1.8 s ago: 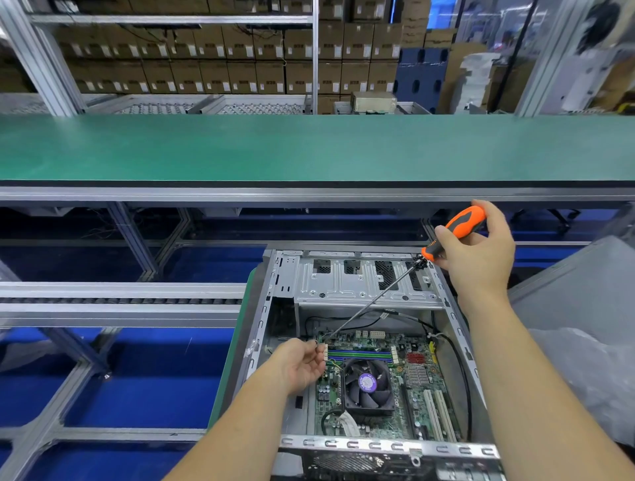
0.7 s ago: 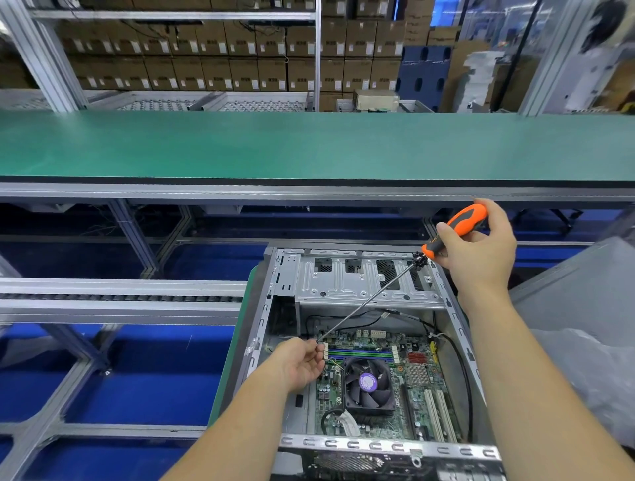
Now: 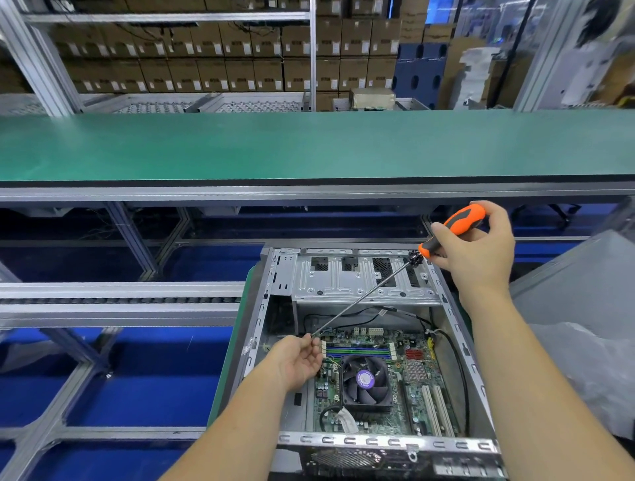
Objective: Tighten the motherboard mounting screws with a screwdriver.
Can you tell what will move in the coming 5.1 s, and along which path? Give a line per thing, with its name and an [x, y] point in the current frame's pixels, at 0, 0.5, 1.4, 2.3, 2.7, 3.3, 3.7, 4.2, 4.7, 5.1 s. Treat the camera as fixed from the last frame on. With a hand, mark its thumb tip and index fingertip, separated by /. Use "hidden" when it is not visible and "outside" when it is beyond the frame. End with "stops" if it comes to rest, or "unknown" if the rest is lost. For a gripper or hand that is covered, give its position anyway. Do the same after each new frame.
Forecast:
orange and black screwdriver: [430, 246] [429, 245] [421, 243] [383, 250] [377, 249] [377, 251] [379, 252] [376, 252] [368, 253] [352, 257]
left hand: [313, 342]/[318, 342] [313, 344]/[316, 344] [313, 348]/[318, 347] [302, 358]/[316, 357] [308, 357]/[317, 357] [303, 347]/[308, 350] [313, 358]/[317, 354] [311, 358]/[318, 352] [308, 358]/[319, 355] [309, 360]/[321, 357]
right hand: [435, 231]/[463, 211] [434, 227]/[463, 203] [427, 222]/[454, 197] [382, 232]/[402, 201] [375, 230]/[394, 200] [377, 231]/[395, 201] [378, 231]/[397, 201] [374, 232]/[393, 202] [365, 233]/[382, 202] [346, 237]/[360, 204]

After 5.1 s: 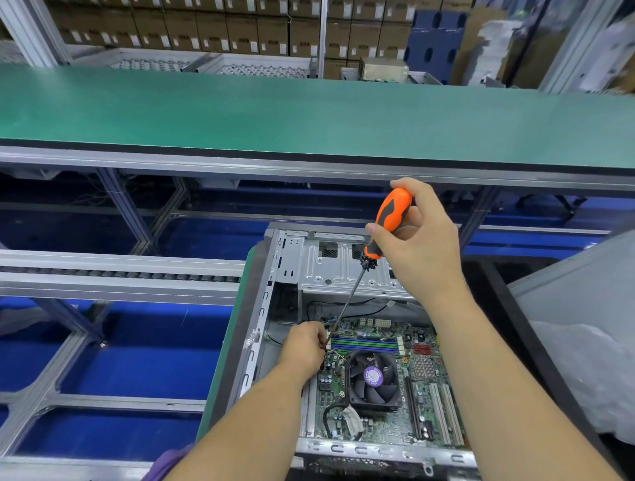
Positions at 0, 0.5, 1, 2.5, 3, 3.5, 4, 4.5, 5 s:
orange and black screwdriver: [374, 249] [372, 246] [371, 252] [351, 257] [342, 264] [332, 272] [337, 267] [335, 269] [331, 268]
left hand: [312, 350]/[325, 348] [312, 347]/[322, 344] [309, 349]/[325, 347] [315, 347]/[322, 342] [315, 348]/[323, 343] [305, 347]/[319, 348] [333, 327]/[330, 324] [331, 320]/[327, 329] [329, 322]/[326, 329]
right hand: [368, 226]/[389, 189] [367, 225]/[387, 184] [364, 227]/[384, 191] [340, 235]/[353, 196] unknown

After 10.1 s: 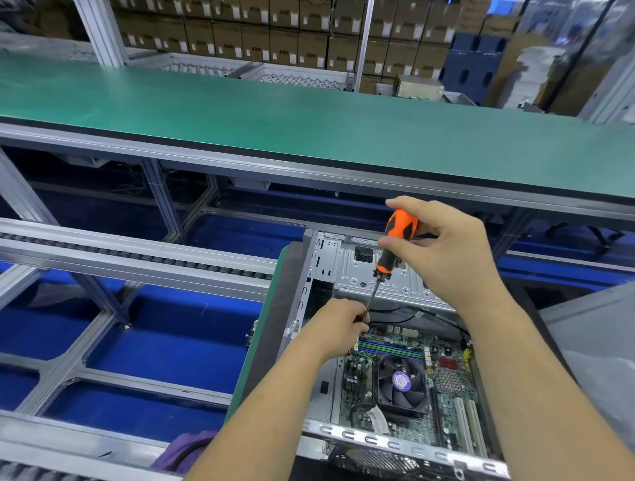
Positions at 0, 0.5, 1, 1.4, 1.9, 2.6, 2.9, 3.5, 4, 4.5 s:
orange and black screwdriver: [384, 266] [383, 266] [381, 263] [383, 260] [383, 260] [377, 262] [373, 257] [378, 260] stops
left hand: [361, 322]/[364, 327] [365, 321]/[365, 326] [365, 320]/[365, 323] [372, 318]/[370, 320] [372, 319]/[372, 311] [362, 312]/[369, 314] [338, 307]/[336, 312] [326, 307]/[327, 317] [324, 306]/[323, 317] [323, 308]/[322, 318]
right hand: [382, 240]/[382, 201] [378, 233]/[377, 199] [379, 237]/[376, 197] [376, 230]/[380, 195] [375, 232]/[384, 196] [360, 247]/[359, 226] [367, 239]/[375, 224] [353, 231]/[386, 224] [351, 225]/[384, 226] [354, 230]/[383, 227]

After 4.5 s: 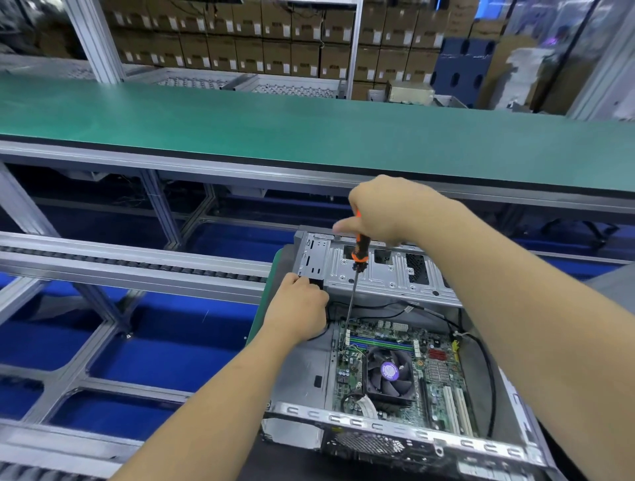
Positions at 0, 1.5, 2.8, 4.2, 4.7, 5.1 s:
orange and black screwdriver: [360, 256] [364, 252] [363, 257] [366, 251] [441, 258] [484, 263]
left hand: [313, 304]/[312, 313] [332, 301]/[310, 316] [328, 301]/[312, 314] [339, 285]/[341, 295] [418, 271]/[426, 261] [458, 269]/[464, 272]
right hand: [335, 227]/[362, 223] [342, 231]/[348, 220] [347, 237]/[355, 220] [354, 218]/[364, 200] [439, 226]/[458, 199] [488, 228]/[511, 206]

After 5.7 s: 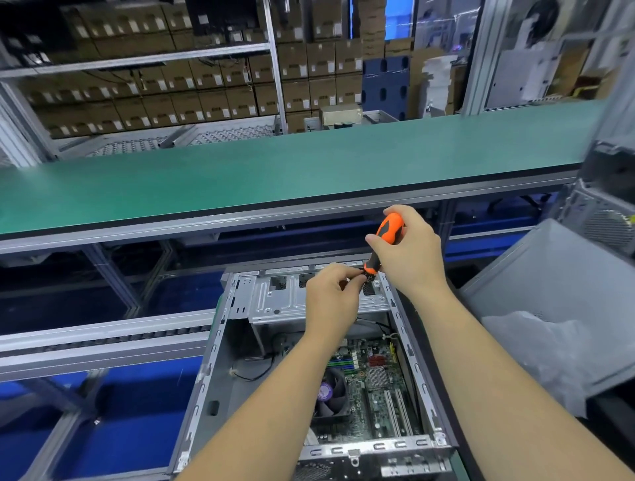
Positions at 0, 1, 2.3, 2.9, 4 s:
orange and black screwdriver: [373, 265] [368, 262] [366, 262] [363, 258] [386, 220]
small metal screw: hidden hidden [361, 282] [354, 276] [324, 338]
left hand: [360, 277]/[363, 279] [352, 280]/[357, 272] [357, 283]/[360, 283] [349, 278]/[355, 278] [321, 345]/[326, 346]
right hand: [368, 235]/[381, 216] [364, 232]/[375, 213] [362, 232]/[373, 211] [360, 228]/[381, 204] [384, 183]/[408, 151]

